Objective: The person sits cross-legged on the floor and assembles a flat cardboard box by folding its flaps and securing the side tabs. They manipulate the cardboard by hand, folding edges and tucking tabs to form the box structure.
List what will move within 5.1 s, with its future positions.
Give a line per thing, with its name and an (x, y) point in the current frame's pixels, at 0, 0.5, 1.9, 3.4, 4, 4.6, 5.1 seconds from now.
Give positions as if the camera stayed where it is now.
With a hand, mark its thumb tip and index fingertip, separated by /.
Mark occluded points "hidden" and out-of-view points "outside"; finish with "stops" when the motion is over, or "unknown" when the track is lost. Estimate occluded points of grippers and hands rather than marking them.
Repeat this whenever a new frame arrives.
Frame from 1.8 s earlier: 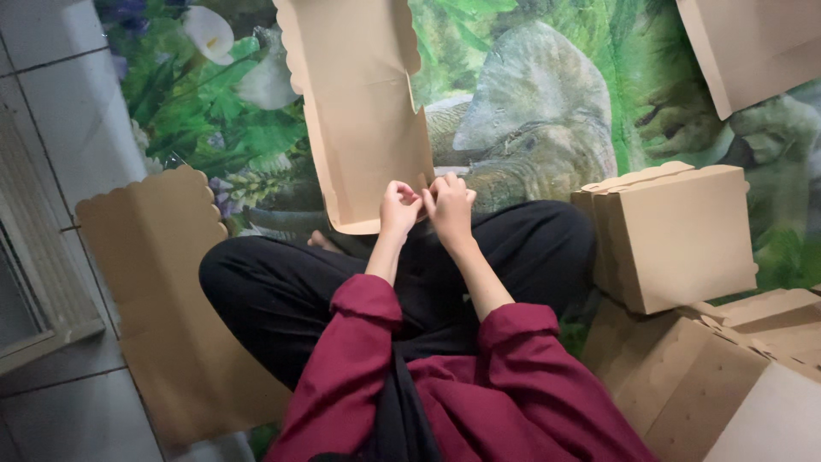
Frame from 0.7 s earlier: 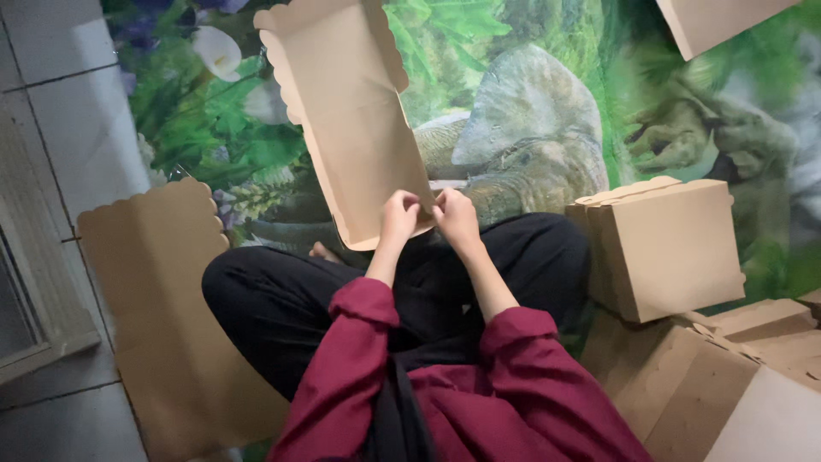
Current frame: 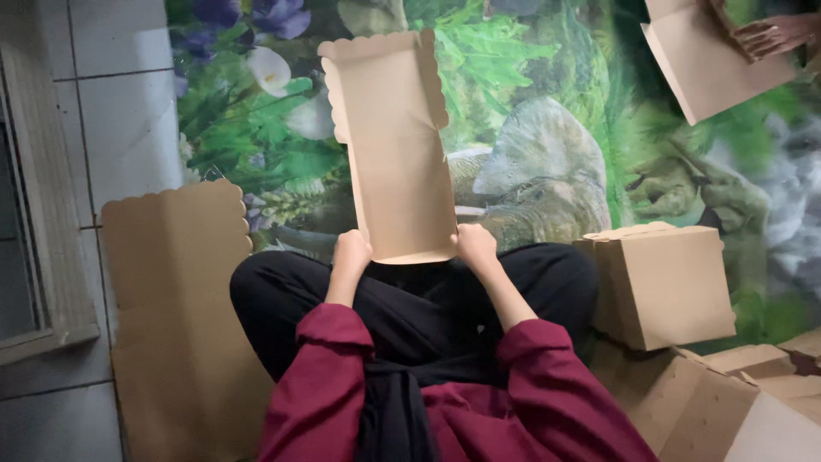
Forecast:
brown cardboard box with scalloped lid: (395, 148) (388, 141) (412, 157) (417, 169) (418, 179) stops
left hand: (361, 245)/(362, 245) (372, 214)/(352, 210) (357, 186)/(355, 187) (369, 196)/(360, 193) (373, 204)/(363, 199) stops
right hand: (451, 236)/(460, 240) (358, 142)/(373, 147) (370, 179)/(372, 173) (373, 193)/(376, 192) (373, 205)/(378, 205) (377, 202)/(373, 204) (372, 200)/(372, 202)

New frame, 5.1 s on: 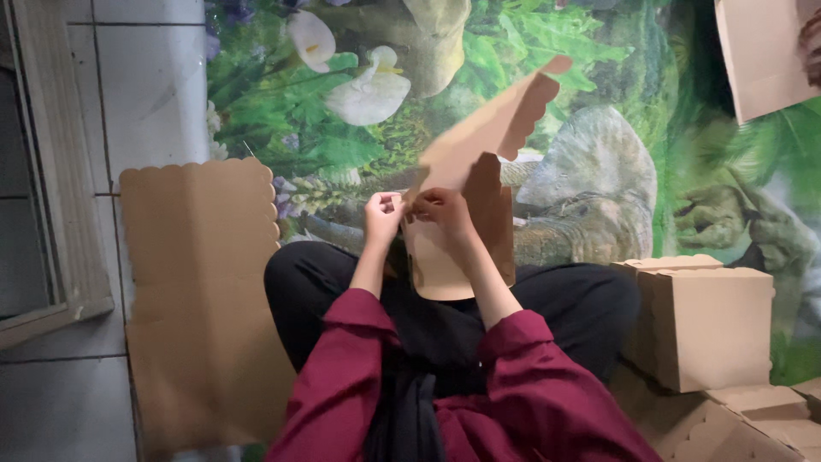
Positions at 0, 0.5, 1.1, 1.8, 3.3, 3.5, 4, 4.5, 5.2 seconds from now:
brown cardboard box with scalloped lid: (463, 180) (464, 175) (469, 175) (450, 161) (445, 156) (444, 156) (441, 155) (444, 156) (462, 159)
left hand: (405, 201)/(398, 195) (410, 210)/(407, 202) (419, 205)/(418, 198) (390, 165)/(388, 163) (386, 166)/(383, 167) (386, 165)/(382, 166) (388, 165)/(384, 166) (379, 177)/(382, 169) (404, 206)/(401, 204)
right hand: (414, 201)/(414, 202) (419, 196)/(418, 195) (424, 194)/(424, 195) (409, 190)/(395, 167) (406, 201)/(390, 168) (402, 197)/(391, 171) (403, 196)/(390, 173) (386, 163)/(399, 175) (428, 159)/(428, 160)

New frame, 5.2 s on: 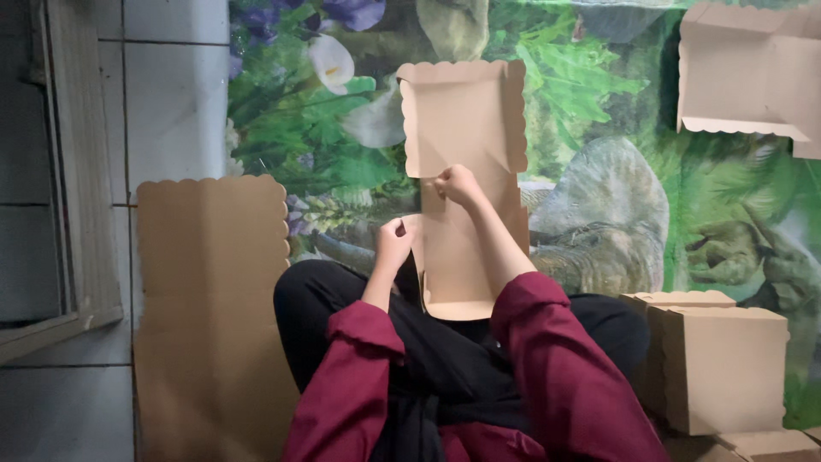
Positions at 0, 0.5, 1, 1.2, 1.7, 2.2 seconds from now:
brown cardboard box with scalloped lid: (470, 186) (470, 198) (471, 199) stops
left hand: (410, 230)/(407, 227) (414, 220)/(408, 231) (418, 219)/(413, 219) (416, 219)/(411, 219) (418, 222)/(412, 220) (427, 221)/(421, 225)
right hand: (436, 184)/(436, 185) (422, 225)/(425, 219) (424, 229)/(427, 223) (425, 232)/(427, 226) (426, 223)/(427, 223) (424, 225)/(426, 222)

